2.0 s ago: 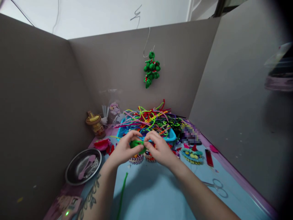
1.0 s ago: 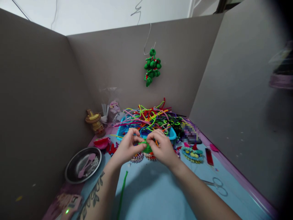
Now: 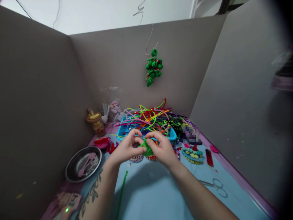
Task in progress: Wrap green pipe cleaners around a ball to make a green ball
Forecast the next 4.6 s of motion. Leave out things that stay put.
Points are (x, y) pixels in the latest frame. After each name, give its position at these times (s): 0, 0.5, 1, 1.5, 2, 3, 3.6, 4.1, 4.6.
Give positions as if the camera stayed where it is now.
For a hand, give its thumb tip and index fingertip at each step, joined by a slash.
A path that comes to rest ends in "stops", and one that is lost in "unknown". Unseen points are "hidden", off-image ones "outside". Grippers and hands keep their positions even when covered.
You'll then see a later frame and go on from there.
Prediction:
green pipe cleaner ball: (147, 149) (146, 145) (145, 145) (147, 144) (148, 142) (146, 140) (145, 141) (147, 143) (148, 146)
left hand: (148, 150)/(142, 138) (142, 140)/(141, 133) (142, 139)/(146, 140) (144, 140)/(146, 146) (148, 148)/(147, 134) (143, 146)/(140, 130) (146, 146)/(141, 134) (149, 149)/(145, 138) (151, 154)/(149, 139)
right hand: (148, 139)/(146, 139) (148, 146)/(147, 136) (148, 141)/(149, 145) (149, 145)/(151, 150) (153, 134)/(155, 136) (154, 142)/(153, 133) (153, 137)/(149, 136) (152, 137)/(152, 138) (150, 140)/(153, 143)

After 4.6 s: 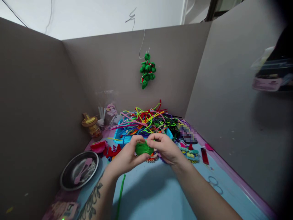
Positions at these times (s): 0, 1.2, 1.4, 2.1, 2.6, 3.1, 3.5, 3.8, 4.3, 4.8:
green pipe cleaner ball: (144, 149) (147, 149) (147, 149) (148, 147) (148, 147) (149, 142) (149, 145) (148, 144) (148, 146) (143, 142)
left hand: (147, 156)/(145, 142) (146, 144)/(143, 152) (146, 146)/(144, 151) (145, 145)/(145, 144) (143, 144)/(144, 148) (145, 146)/(145, 137) (144, 147)/(146, 142) (143, 145)/(144, 140) (146, 145)/(147, 140) (137, 138)/(135, 135)
right hand: (146, 143)/(149, 145) (148, 143)/(151, 146) (148, 144)/(150, 146) (149, 141)/(152, 143) (148, 142)/(150, 145) (152, 133)/(154, 136) (151, 136)/(152, 136) (151, 137)/(154, 137) (148, 138)/(151, 138) (150, 134)/(149, 135)

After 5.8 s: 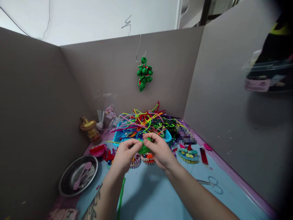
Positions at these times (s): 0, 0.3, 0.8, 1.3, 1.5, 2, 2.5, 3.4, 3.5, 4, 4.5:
green pipe cleaner ball: (144, 147) (139, 141) (143, 142) (142, 142) (142, 141) (141, 140) (130, 134) (133, 185) (140, 188) (151, 207) (158, 212)
left hand: (142, 142)/(141, 148) (133, 138)/(136, 139) (137, 139)/(141, 137) (138, 137)/(139, 139) (138, 138)/(139, 139) (137, 137)/(137, 138) (122, 131)/(124, 129) (124, 178)/(128, 176) (129, 184)/(132, 186) (142, 205)/(143, 212) (151, 209)/(150, 218)
right hand: (144, 139)/(145, 138) (156, 130)/(154, 129) (151, 138)/(148, 134) (149, 140)/(148, 142) (148, 140)/(148, 144) (153, 135)/(154, 140) (162, 134)/(162, 142) (160, 195)/(161, 203) (164, 188)/(163, 191) (159, 199)/(153, 192) (163, 212)/(162, 206)

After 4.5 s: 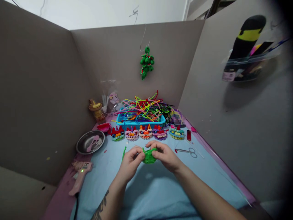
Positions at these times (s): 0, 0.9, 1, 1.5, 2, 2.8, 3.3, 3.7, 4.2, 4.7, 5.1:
green pipe cleaner ball: (149, 156) (150, 154) (149, 153) (151, 157) (152, 156) (149, 161) (149, 158) (147, 153) (145, 153) (152, 152) (156, 152)
left hand: (145, 153)/(144, 159) (148, 150)/(145, 156) (145, 149)/(143, 154) (148, 151)/(146, 157) (150, 154)/(150, 156) (147, 156)/(145, 160) (146, 153)/(145, 156) (143, 149)/(142, 152) (140, 149)/(139, 154) (146, 149)/(145, 154) (151, 148)/(150, 152)
right hand: (152, 154)/(152, 154) (152, 151)/(150, 149) (155, 149)/(151, 145) (153, 152)/(151, 150) (153, 151)/(153, 153) (152, 153)/(152, 155) (152, 151)/(152, 154) (150, 146)/(150, 150) (150, 144)/(148, 145) (157, 146)/(154, 143) (162, 151)/(157, 144)

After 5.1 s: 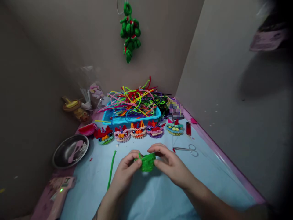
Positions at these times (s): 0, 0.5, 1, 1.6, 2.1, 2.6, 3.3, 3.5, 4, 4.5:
green pipe cleaner ball: (148, 162) (149, 168) (149, 165) (148, 167) (150, 167) (146, 166) (147, 164) (147, 171) (148, 170) (148, 178)
left hand: (141, 158)/(141, 161) (144, 162)/(143, 165) (147, 164)/(147, 164) (144, 159)/(142, 164) (144, 159)/(142, 164) (139, 157)/(139, 160) (139, 160)/(139, 162) (144, 164)/(143, 168) (142, 168)/(144, 163) (143, 171)/(144, 167)
right hand: (155, 160)/(149, 151) (153, 161)/(152, 161) (149, 163)/(152, 163) (150, 164)/(146, 159) (152, 165)/(147, 158) (154, 163)/(150, 153) (157, 158)/(154, 148) (151, 164)/(148, 162) (149, 163)/(151, 168) (149, 170)/(152, 174)

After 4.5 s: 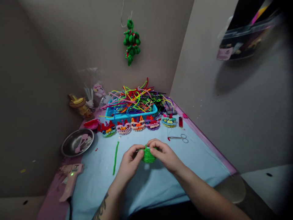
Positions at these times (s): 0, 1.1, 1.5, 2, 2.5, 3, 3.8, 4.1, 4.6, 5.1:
left hand: (144, 151)/(145, 149) (148, 151)/(149, 153) (150, 151)/(150, 151) (148, 153)/(148, 153) (146, 155)/(146, 156) (147, 152)/(148, 154) (148, 152)/(149, 152) (149, 153)/(149, 153) (145, 154)/(148, 156) (145, 154)/(147, 154)

